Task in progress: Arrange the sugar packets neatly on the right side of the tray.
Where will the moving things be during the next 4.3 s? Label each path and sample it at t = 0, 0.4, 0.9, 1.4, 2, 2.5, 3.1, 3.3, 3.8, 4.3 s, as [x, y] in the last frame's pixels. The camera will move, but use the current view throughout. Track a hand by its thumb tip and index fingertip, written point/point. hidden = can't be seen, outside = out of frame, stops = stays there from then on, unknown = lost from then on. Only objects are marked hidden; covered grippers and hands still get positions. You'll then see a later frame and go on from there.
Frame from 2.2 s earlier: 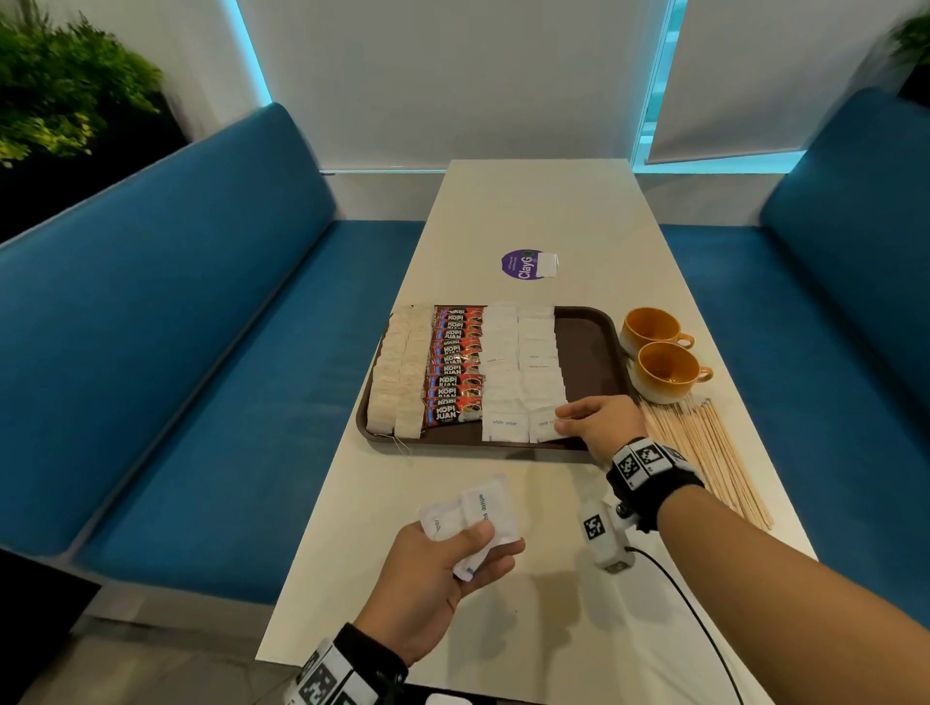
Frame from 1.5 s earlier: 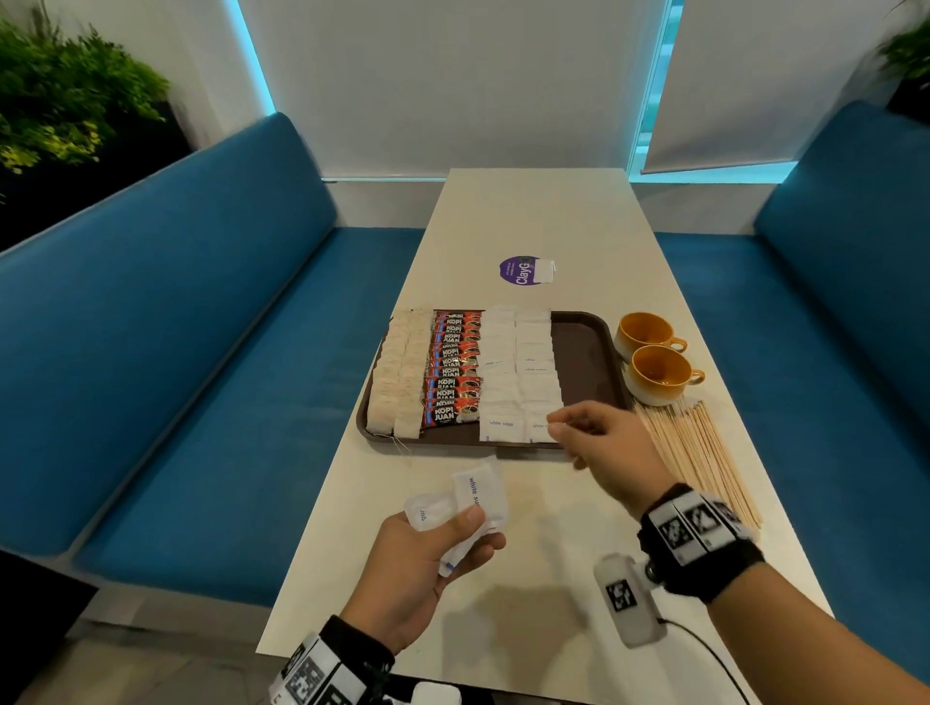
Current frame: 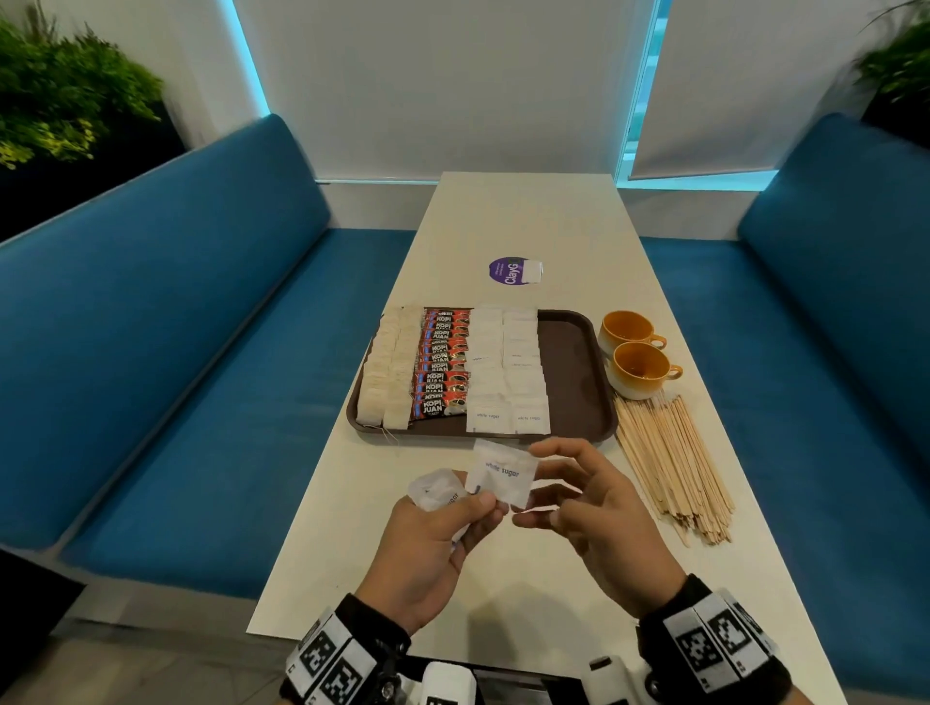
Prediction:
small bunch of white sugar packets: [437, 493] [450, 478] [452, 467] [457, 498] [454, 499] [456, 495] [448, 485] [446, 486] [427, 485] [447, 489]
white sugar packet: [501, 472] [510, 482] [518, 458] [531, 401] [528, 419] stops
white sugar packet: hidden hidden hidden hidden hidden hidden [496, 486] [510, 492] [507, 505] [542, 473]
left hand: [491, 499]/[490, 490] [499, 489]/[500, 475] [500, 479]/[488, 459] [475, 496]/[481, 483] [471, 497]/[480, 481] [461, 517]/[479, 487] [497, 496]/[499, 479] [493, 484]/[496, 483] [479, 482]/[475, 488] [454, 504]/[483, 487]
right hand: [546, 519]/[531, 462] [535, 491]/[534, 479] [542, 474]/[537, 437] [544, 409]/[541, 384] [527, 422]/[530, 414] [541, 426]/[539, 407] [519, 487]/[522, 465] [532, 500]/[552, 484] [529, 517]/[523, 474] [560, 491]/[561, 454]

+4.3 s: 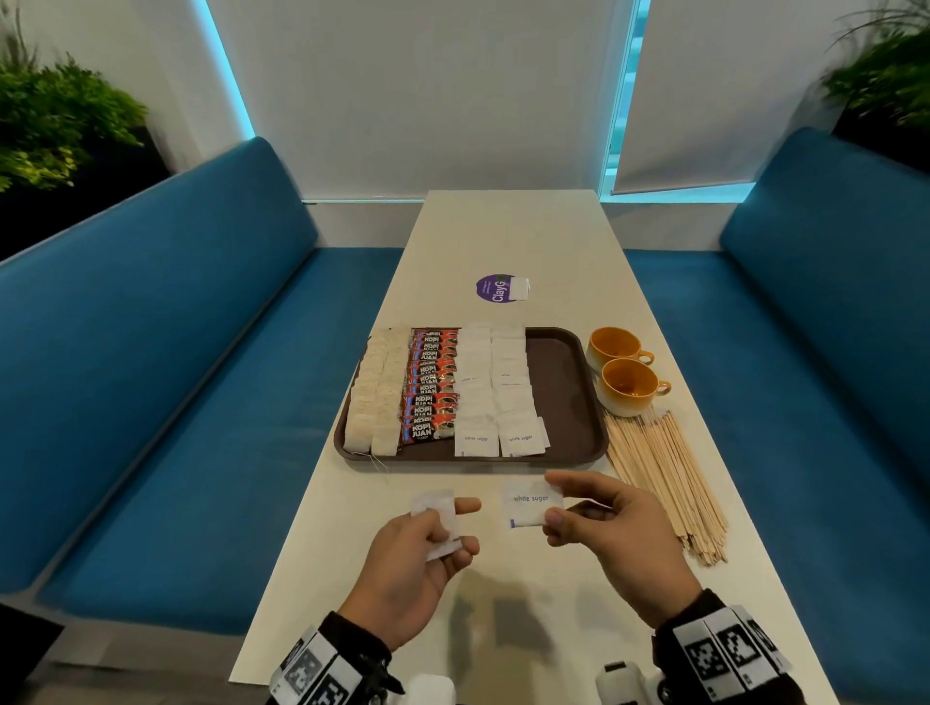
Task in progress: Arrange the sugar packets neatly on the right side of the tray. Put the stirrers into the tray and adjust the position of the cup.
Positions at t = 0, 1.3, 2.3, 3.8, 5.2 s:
white sugar packet: [532, 503] [523, 437] stops
bundle of wooden stirrers: [667, 480] [667, 480] [667, 480] [667, 480] [679, 527]
left hand: [444, 536]/[473, 517] [497, 444]/[495, 434] [499, 447]/[501, 443] [539, 462]/[547, 462] [663, 501]/[673, 504]
right hand: [552, 520]/[551, 481] [558, 434]/[549, 424] [539, 434]/[540, 426] [677, 463]/[685, 443] [695, 550]/[699, 526]

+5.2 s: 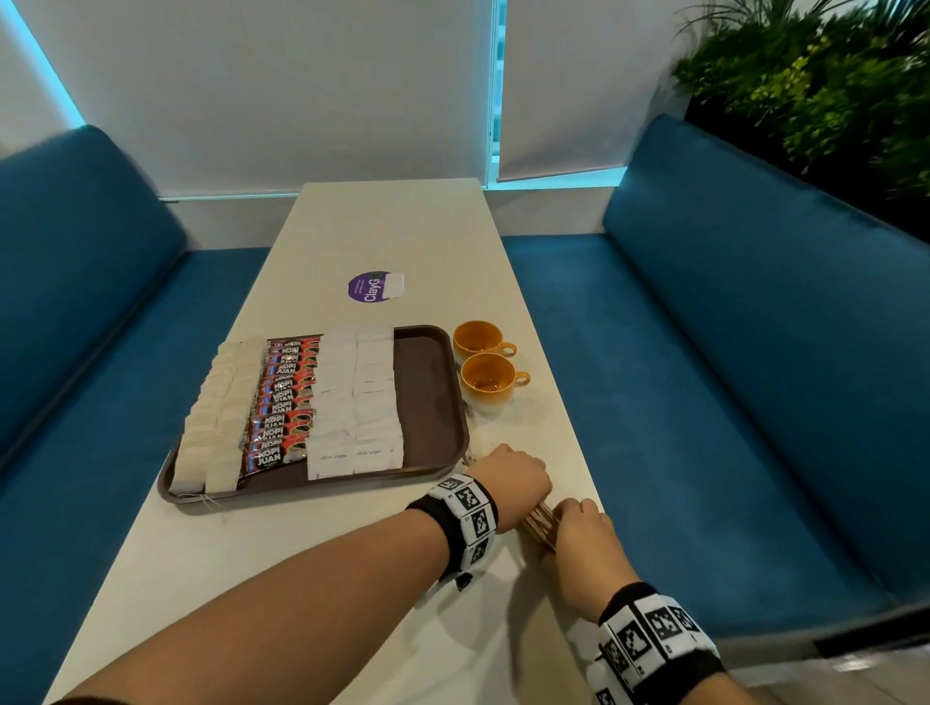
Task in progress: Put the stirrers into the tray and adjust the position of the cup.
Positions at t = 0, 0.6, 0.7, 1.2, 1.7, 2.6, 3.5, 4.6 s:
bundle of wooden stirrers: [535, 519] [506, 539] [496, 540] [478, 542] [453, 535] [451, 528] [361, 531] [366, 518]
left hand: [514, 497]/[526, 497] [462, 554]/[460, 525] [450, 555]/[456, 525] [441, 554]/[455, 533] [429, 543]/[439, 528] [434, 547]/[440, 522] [433, 537]/[428, 481] [423, 539]/[431, 502]
right hand: [547, 540]/[553, 514] [543, 558]/[529, 537] [532, 562]/[521, 550] [508, 567]/[510, 550] [481, 552]/[483, 546] [480, 549]/[479, 528] [333, 457]/[337, 480] [349, 448]/[315, 455]

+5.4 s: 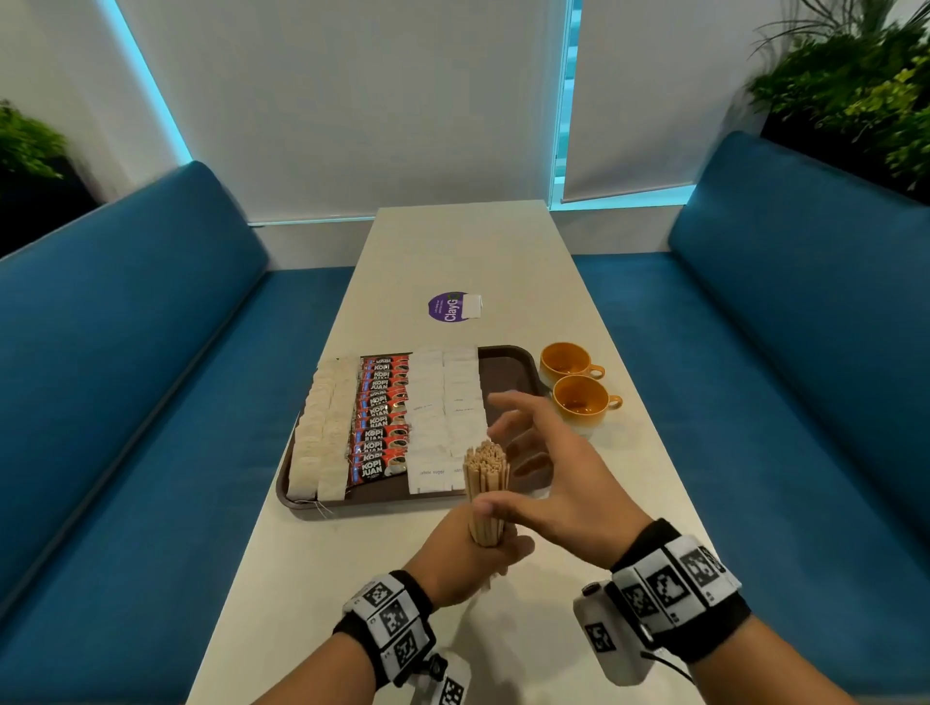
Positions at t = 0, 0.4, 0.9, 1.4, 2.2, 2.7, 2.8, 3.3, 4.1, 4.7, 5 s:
bundle of wooden stirrers: [487, 509] [504, 511] [521, 475] [527, 513] [522, 418] [507, 394] stops
left hand: [535, 540]/[518, 545] [522, 539]/[532, 512] [553, 559]/[554, 528] [478, 449]/[503, 409] [404, 496]/[413, 484] [407, 486]/[416, 479] [406, 487]/[418, 479] [403, 492]/[417, 485] [404, 494]/[416, 483] [444, 471]/[451, 467] [506, 452]/[512, 447]
right hand: [475, 504]/[493, 397] [447, 519]/[458, 516] [462, 482]/[492, 507] [486, 520]/[512, 536] [491, 417]/[513, 409] [492, 400]/[509, 391] [489, 397]/[506, 388] [502, 390]/[516, 379] [516, 384]/[518, 382] [530, 414]/[523, 415] [537, 463]/[534, 452]

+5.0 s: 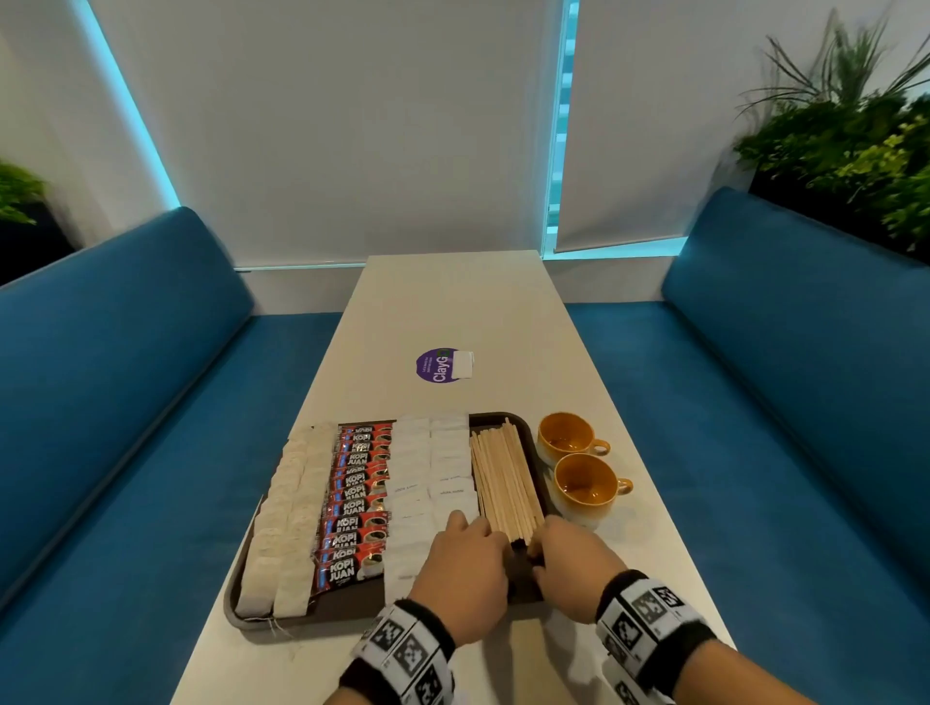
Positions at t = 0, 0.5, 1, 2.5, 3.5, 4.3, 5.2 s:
bundle of wooden stirrers: [504, 481] [507, 478] [504, 472] [499, 463] [500, 471] stops
brown serving tray: [400, 515] [400, 515] [400, 515] [400, 515] [407, 514] [394, 500] [391, 438]
left hand: [501, 556]/[508, 547] [512, 553]/[501, 535] [516, 551]/[509, 524] [514, 543]/[502, 481] [314, 553]/[319, 532] [266, 640]/[237, 576] [287, 555]/[257, 497]
right hand: [537, 565]/[533, 549] [531, 553]/[524, 544] [521, 537]/[515, 525] [507, 501]/[510, 461] [553, 569]/[560, 523] [516, 567]/[546, 528] [501, 485]/[518, 470]

